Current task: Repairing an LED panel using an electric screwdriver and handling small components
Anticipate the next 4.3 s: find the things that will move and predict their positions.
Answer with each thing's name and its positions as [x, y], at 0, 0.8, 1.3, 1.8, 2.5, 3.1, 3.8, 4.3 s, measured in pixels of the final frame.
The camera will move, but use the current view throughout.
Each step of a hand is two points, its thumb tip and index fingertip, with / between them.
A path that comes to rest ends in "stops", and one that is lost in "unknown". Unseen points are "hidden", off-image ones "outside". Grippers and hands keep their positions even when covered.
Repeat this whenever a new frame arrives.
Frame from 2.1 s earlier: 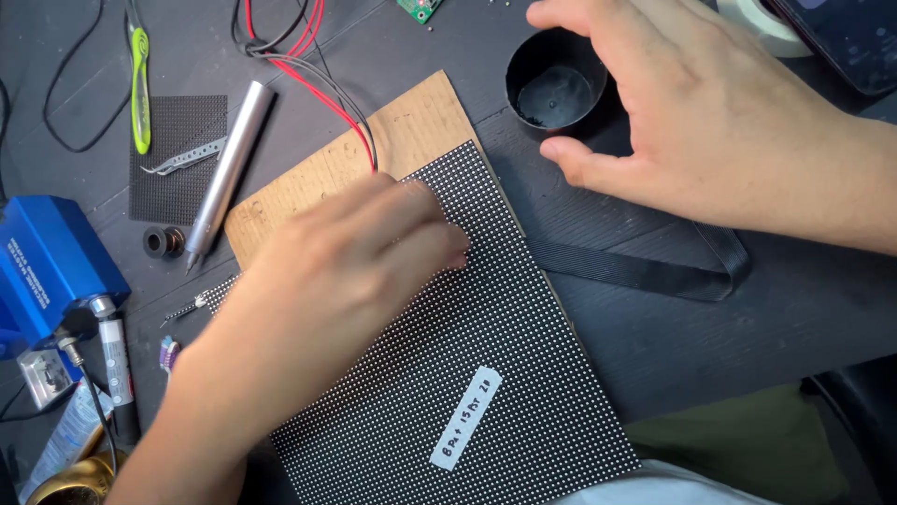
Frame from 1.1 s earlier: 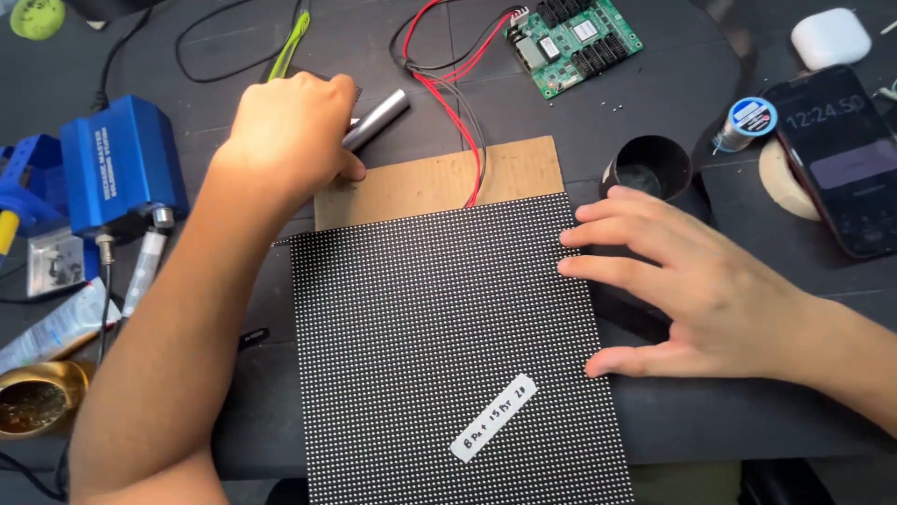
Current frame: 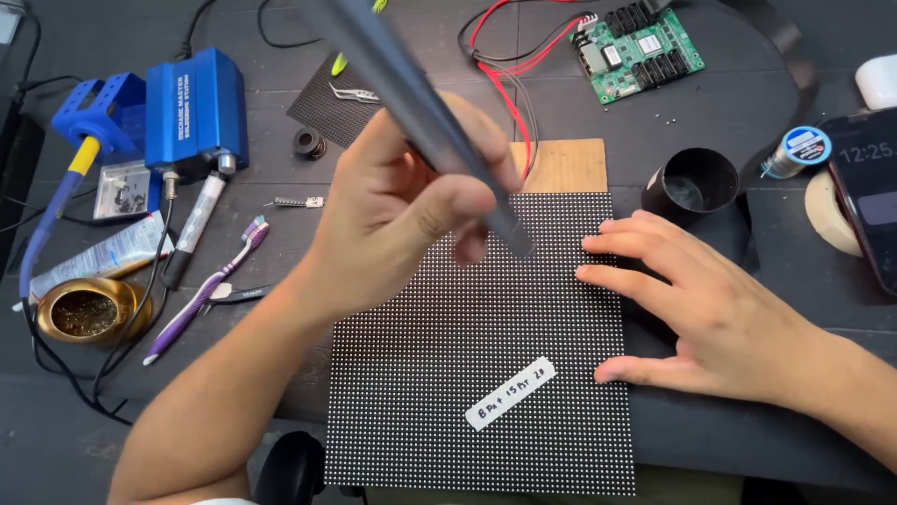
silver electric screwdriver: [421, 119] [423, 223] [446, 221] [458, 231] [452, 223] [454, 229] [423, 252] [467, 291]
left hand: [479, 186]/[484, 149] [484, 259]/[478, 223] [499, 253]/[482, 244] [501, 262]/[486, 236] [499, 261]/[484, 235] [503, 260]/[483, 242] [493, 295]/[490, 255] [521, 339]/[542, 317]
right hand: [599, 385]/[580, 272] [595, 381]/[577, 269] [594, 381]/[576, 269] [594, 381]/[576, 269] [595, 381]/[577, 269] [595, 379]/[577, 271] [576, 367]/[566, 282] [552, 341]/[544, 324]

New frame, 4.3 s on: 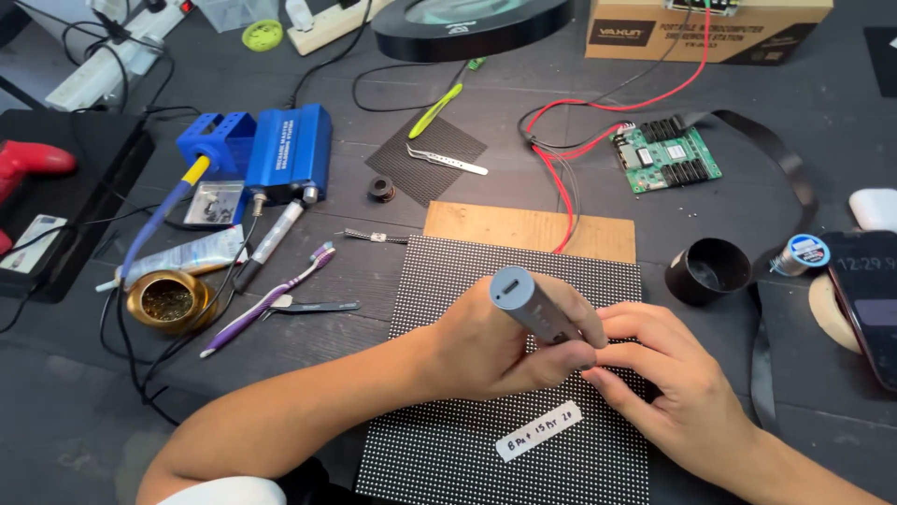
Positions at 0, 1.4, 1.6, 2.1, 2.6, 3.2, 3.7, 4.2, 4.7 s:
silver electric screwdriver: [538, 314] [528, 311] [527, 312] [527, 322] [512, 264] [539, 281] stops
left hand: [587, 351]/[598, 342] [574, 358]/[585, 345] [574, 356]/[588, 345] [583, 363]/[592, 350] [551, 305]/[543, 272] [565, 311]/[547, 266] [566, 315]/[535, 277] stops
right hand: [591, 377]/[584, 362] [590, 376]/[586, 366] [592, 374]/[585, 363] [592, 371]/[586, 361] [583, 381]/[593, 313] stops

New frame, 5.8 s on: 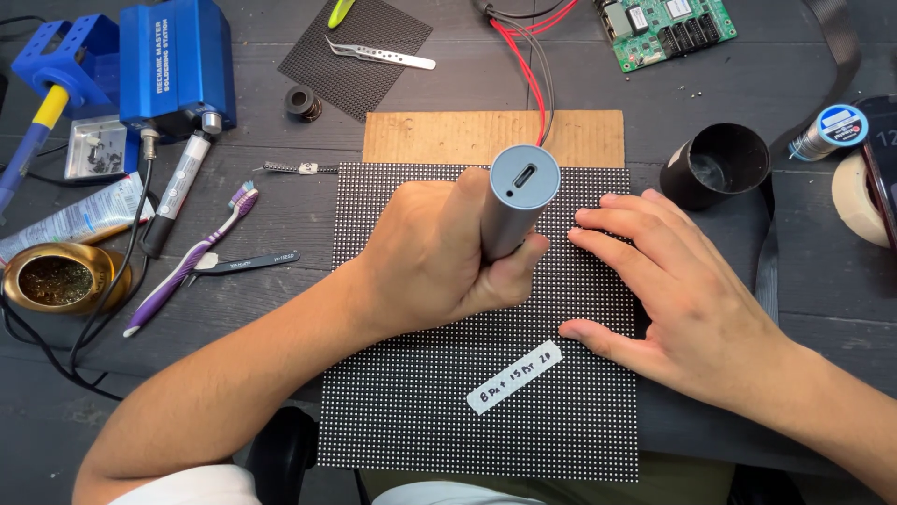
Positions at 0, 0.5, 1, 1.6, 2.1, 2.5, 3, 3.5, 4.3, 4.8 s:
silver electric screwdriver: [512, 212] [463, 162] [567, 194] [569, 179] [576, 193] [584, 226] [592, 232] [595, 226] [640, 176] [659, 205]
left hand: [535, 245]/[498, 210] [528, 228]/[507, 204] [591, 235]/[564, 189] [588, 221]/[574, 171] [594, 232]/[581, 171] [599, 254]/[578, 204] [602, 254]/[580, 213] [602, 253]/[575, 217] [656, 247]/[644, 140] [666, 248]/[636, 200]
right hand: [563, 335]/[575, 234] [562, 335]/[573, 233] [562, 332]/[584, 249] [562, 331]/[582, 241] [562, 330]/[583, 245] [562, 328]/[603, 260] [565, 330]/[602, 255] [563, 332]/[619, 277] [570, 335]/[596, 248] [576, 335]/[620, 282]

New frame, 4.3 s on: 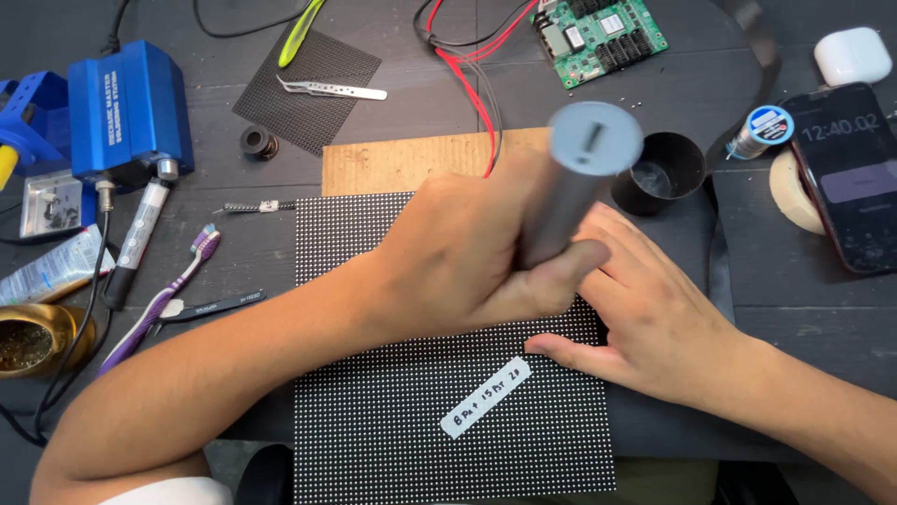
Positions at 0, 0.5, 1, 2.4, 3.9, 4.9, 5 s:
silver electric screwdriver: [568, 194] [591, 219] [585, 220] [603, 244] [592, 227] [571, 198] [568, 197]
left hand: [589, 261]/[569, 159] [601, 260]/[570, 216] [598, 255]/[554, 225] [596, 269]/[585, 226] [613, 275]/[559, 235] [610, 248]/[568, 239] [607, 247]/[578, 242]
right hand: [528, 349]/[544, 262] [536, 348]/[573, 291] [533, 349]/[570, 285] [543, 355]/[552, 258] [555, 348]/[574, 280] [557, 349]/[556, 261] [558, 347]/[557, 258]

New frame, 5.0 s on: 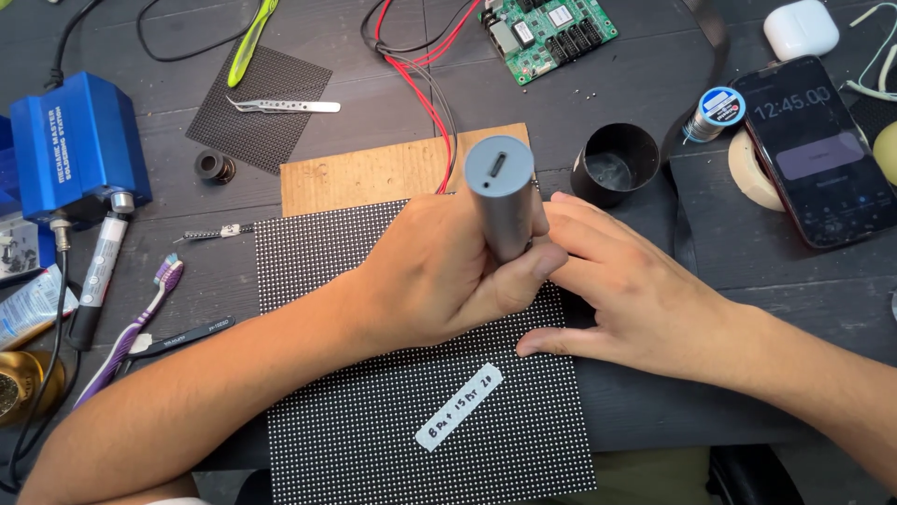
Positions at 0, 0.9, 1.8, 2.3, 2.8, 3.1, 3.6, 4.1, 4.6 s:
silver electric screwdriver: [505, 206] [484, 213] [506, 218] [516, 219] [529, 229] [540, 231] [551, 236] [559, 239] [563, 231]
left hand: [546, 255]/[521, 251] [540, 264]/[502, 272] [549, 265]/[514, 267] [555, 271]/[519, 259] [559, 277]/[516, 250] [567, 277]/[527, 245] [575, 281]/[540, 242] [579, 288]/[553, 242] [586, 290]/[553, 241]
right hand: [519, 354]/[511, 264] [529, 292]/[515, 270] [524, 332]/[522, 277] [522, 329]/[527, 283] [522, 331]/[531, 289] [525, 328]/[543, 299] [538, 335]/[563, 293] [557, 350]/[558, 282] [560, 355]/[547, 288]

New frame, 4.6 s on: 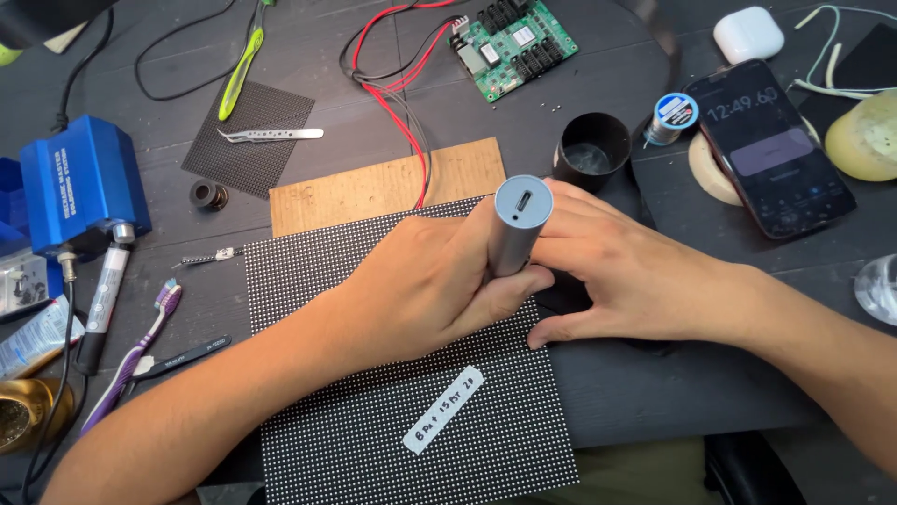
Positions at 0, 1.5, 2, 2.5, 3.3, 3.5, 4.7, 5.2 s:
silver electric screwdriver: [516, 233] [551, 184] [554, 192] [557, 218] [564, 251] [565, 248] [522, 212] [218, 141]
left hand: [539, 285]/[508, 243] [585, 245]/[554, 235] [583, 251]/[545, 243] [587, 268]/[544, 249] [589, 282]/[555, 254] [589, 280]/[555, 252] [556, 279]/[488, 244] [242, 167]/[198, 123]
right hand: [525, 349]/[511, 287] [546, 322]/[527, 256] [549, 318]/[545, 269] [552, 319]/[546, 268] [560, 296]/[519, 246] [562, 298]/[517, 246] [552, 323]/[521, 270] [543, 356]/[525, 297]

